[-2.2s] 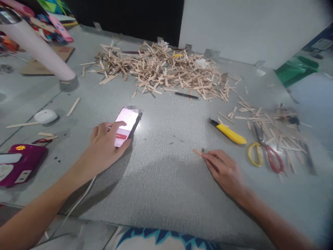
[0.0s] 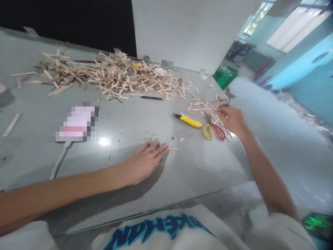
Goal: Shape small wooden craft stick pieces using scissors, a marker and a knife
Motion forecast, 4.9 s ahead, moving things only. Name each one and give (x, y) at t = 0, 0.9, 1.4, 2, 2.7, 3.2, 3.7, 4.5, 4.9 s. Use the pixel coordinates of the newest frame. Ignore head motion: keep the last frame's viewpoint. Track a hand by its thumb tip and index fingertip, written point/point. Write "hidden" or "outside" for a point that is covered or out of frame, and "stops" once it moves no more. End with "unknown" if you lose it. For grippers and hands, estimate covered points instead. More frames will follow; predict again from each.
small wooden craft stick piece: (172, 149) (148, 142) (149, 143) (152, 143) stops
yellow utility knife: (189, 121) (178, 124) (171, 126) (191, 119) stops
black marker pen: (152, 98) (152, 98) (152, 98) (152, 98) (152, 98) (152, 98) (152, 98) (152, 98) (162, 92)
left hand: (159, 162)/(168, 152) (143, 155)/(143, 145) (144, 157)/(145, 146) (146, 148)/(149, 149) (146, 101)/(151, 86) (147, 88)/(166, 84) (167, 112)/(183, 105) (153, 155)/(163, 148) (145, 156)/(159, 146)
right hand: (218, 114)/(215, 113) (181, 134)/(178, 131) (179, 128)/(173, 124) (169, 99)/(167, 86) (175, 95)/(178, 90) (179, 98)/(181, 92) (163, 115)/(153, 109) (160, 99)/(156, 97) (164, 96)/(161, 94)

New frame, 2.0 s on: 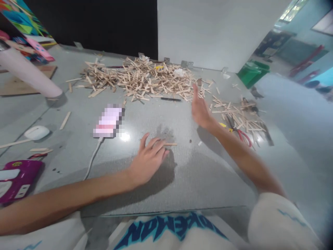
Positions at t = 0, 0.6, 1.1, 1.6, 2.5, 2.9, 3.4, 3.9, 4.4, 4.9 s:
black marker pen: (171, 99) (171, 99) (171, 99) (171, 99) (171, 99) (182, 94) (195, 143) (197, 163) (195, 166) (195, 161)
left hand: (165, 149)/(166, 150) (170, 104)/(174, 89) (173, 93)/(190, 87) (191, 116)/(207, 109) (170, 157)/(180, 150) (163, 156)/(176, 148) (164, 155)/(172, 148) (169, 161)/(176, 150) stops
right hand: (189, 101)/(188, 88) (196, 97)/(198, 91) (200, 100)/(202, 94) (183, 117)/(173, 111) (179, 100)/(175, 98) (183, 97)/(181, 96) (187, 136)/(185, 137) (187, 152)/(183, 150) (186, 153)/(180, 150) (187, 150)/(181, 147)

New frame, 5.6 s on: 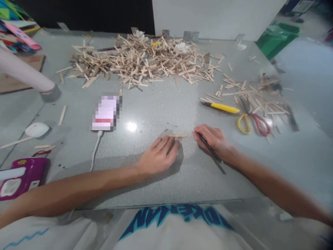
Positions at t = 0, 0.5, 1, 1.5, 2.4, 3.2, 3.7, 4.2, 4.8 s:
black marker pen: (209, 147) (218, 138) (197, 135) (197, 136) (198, 136) (198, 135) (198, 135) (198, 135) (201, 125)
left hand: (175, 152)/(179, 142) (175, 151)/(179, 143) (176, 152)/(179, 146) (176, 151)/(179, 146) (175, 153)/(176, 147) (175, 154)/(175, 147) (172, 152)/(176, 148) (172, 153)/(176, 149) (175, 150)/(178, 146)
right hand: (195, 133)/(194, 138) (189, 131)/(197, 140) (177, 134)/(185, 142) (176, 136)/(187, 143) (176, 137)/(186, 144) (176, 136)/(187, 143) (178, 136)/(190, 142) (177, 136)/(189, 143) (181, 121)/(191, 134)

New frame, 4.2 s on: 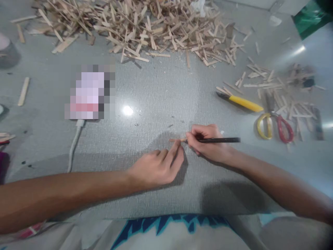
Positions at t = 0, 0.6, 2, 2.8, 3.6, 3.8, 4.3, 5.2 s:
small wooden craft stick piece: (179, 140) (185, 140) (183, 146) (181, 97) (186, 68) (188, 83) (211, 134) (187, 116)
black marker pen: (215, 140) (227, 130) (193, 165) (187, 106) (186, 75) (191, 90) (223, 142) (194, 111)
left hand: (175, 154)/(180, 149) (179, 152)/(184, 148) (163, 127)/(164, 128) (143, 123)/(160, 111) (142, 124)/(154, 121) (144, 123)/(155, 122) (155, 123)/(163, 121) (165, 132)/(171, 128)
right hand: (184, 135)/(198, 145) (193, 117)/(203, 135) (196, 147)/(195, 153) (193, 102)/(191, 104) (191, 71)/(191, 74) (197, 85)/(194, 87) (222, 133)/(219, 139) (195, 123)/(197, 128)

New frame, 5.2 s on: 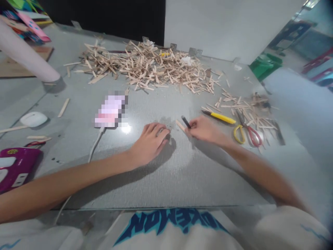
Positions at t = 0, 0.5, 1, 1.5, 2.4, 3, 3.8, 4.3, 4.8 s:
small wooden craft stick piece: (181, 127) (185, 147) (185, 153) stops
black marker pen: (186, 123) (217, 137) (207, 142) (206, 144) stops
left hand: (164, 138)/(169, 136) (177, 154)/(183, 150) (180, 160)/(183, 156) (177, 159)/(185, 157) stops
right hand: (188, 132)/(189, 136) (193, 131)/(196, 133) (182, 143)/(191, 149) (182, 141)/(192, 150) (182, 143)/(193, 151) stops

